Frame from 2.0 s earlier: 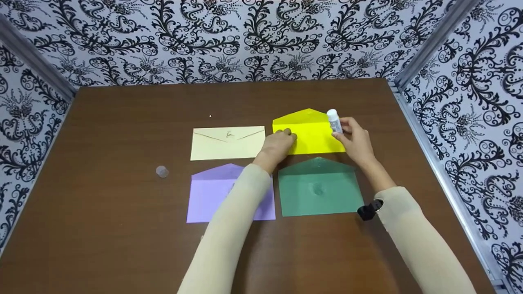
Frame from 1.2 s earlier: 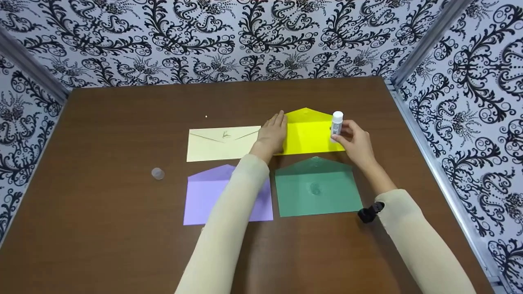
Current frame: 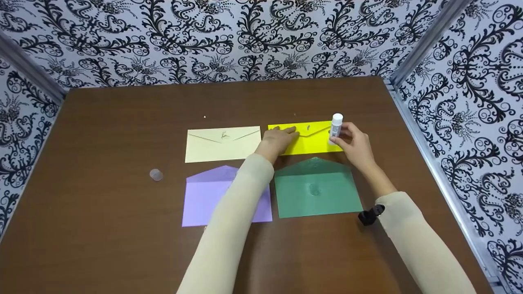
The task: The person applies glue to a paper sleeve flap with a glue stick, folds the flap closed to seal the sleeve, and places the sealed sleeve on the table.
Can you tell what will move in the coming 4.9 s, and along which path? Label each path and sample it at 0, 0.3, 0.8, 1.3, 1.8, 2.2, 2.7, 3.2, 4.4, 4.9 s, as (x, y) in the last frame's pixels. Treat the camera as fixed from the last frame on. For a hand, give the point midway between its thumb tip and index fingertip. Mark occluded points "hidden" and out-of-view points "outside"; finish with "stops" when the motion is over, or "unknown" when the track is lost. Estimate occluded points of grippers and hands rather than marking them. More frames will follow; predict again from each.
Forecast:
white glue stick: (336, 126) (337, 126) (337, 127) (337, 128) (337, 128) (337, 129) (339, 129) (340, 128) (351, 127) (343, 129)
left hand: (291, 141) (295, 144) (299, 143) (301, 144) (306, 141) stops
right hand: (335, 135) (336, 135) (335, 136) (336, 137) (336, 138) (335, 138) (338, 138) (338, 137) (348, 137) (341, 139)

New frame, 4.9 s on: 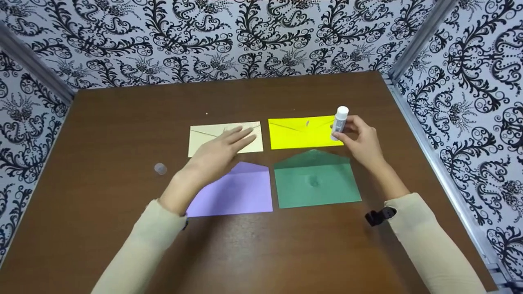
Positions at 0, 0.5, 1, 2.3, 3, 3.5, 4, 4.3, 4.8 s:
white glue stick: (340, 121) (330, 127) (322, 135) (241, 165) (229, 177) (233, 178) (240, 179) (236, 182) (228, 180)
left hand: (250, 149) (228, 181) (220, 198) stops
right hand: (338, 130) (329, 135) (320, 143) (247, 167) (226, 177) (229, 179) (236, 183) (233, 186) (225, 184)

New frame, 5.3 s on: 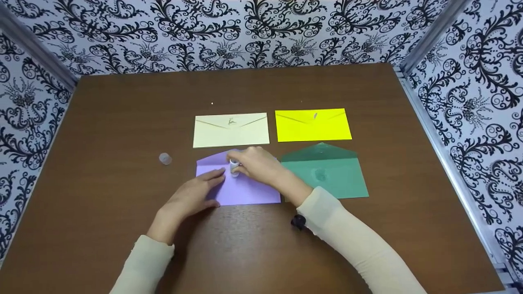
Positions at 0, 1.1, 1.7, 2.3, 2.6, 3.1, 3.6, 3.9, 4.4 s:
white glue stick: (235, 167) (234, 176) (233, 169) (245, 169) (239, 173) (230, 173) (240, 167) (246, 168) (239, 174)
right hand: (231, 168) (234, 182) (230, 171) (242, 171) (237, 177) (229, 176) (237, 169) (242, 170) (237, 177)

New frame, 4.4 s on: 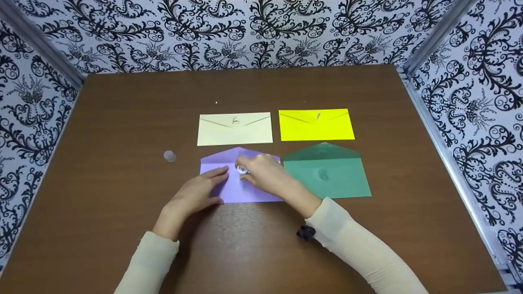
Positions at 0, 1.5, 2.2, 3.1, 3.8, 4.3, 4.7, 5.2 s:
white glue stick: (243, 171) (264, 152) (276, 150) (277, 150) (278, 151) (277, 151) (280, 153) (286, 153)
left hand: (227, 189) (227, 190) (232, 178) (240, 175) (238, 182) (248, 194) (249, 196) (250, 198)
right hand: (241, 175) (268, 153) (284, 153) (286, 154) (287, 154) (286, 154) (288, 154) (295, 154)

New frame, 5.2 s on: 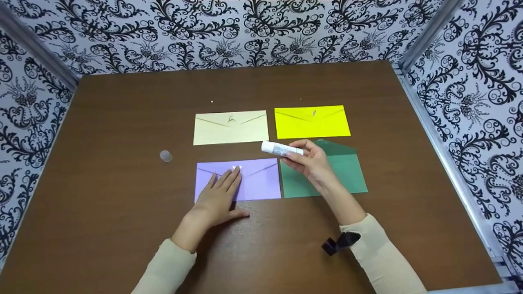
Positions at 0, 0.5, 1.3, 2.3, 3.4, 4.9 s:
white glue stick: (282, 150) (289, 148) (312, 145) (337, 149) (333, 164) (326, 160)
left hand: (247, 196) (247, 197) (258, 191) (306, 196) stops
right hand: (291, 152) (298, 150) (321, 148) (345, 153) (333, 166) (326, 163)

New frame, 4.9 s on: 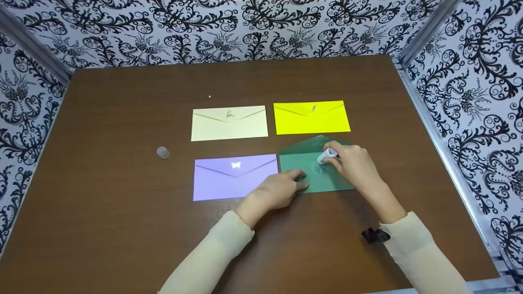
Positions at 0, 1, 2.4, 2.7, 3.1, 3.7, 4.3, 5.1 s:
white glue stick: (326, 156) (324, 167) (327, 161) (327, 162) (330, 157) (324, 164) (328, 158) (329, 165)

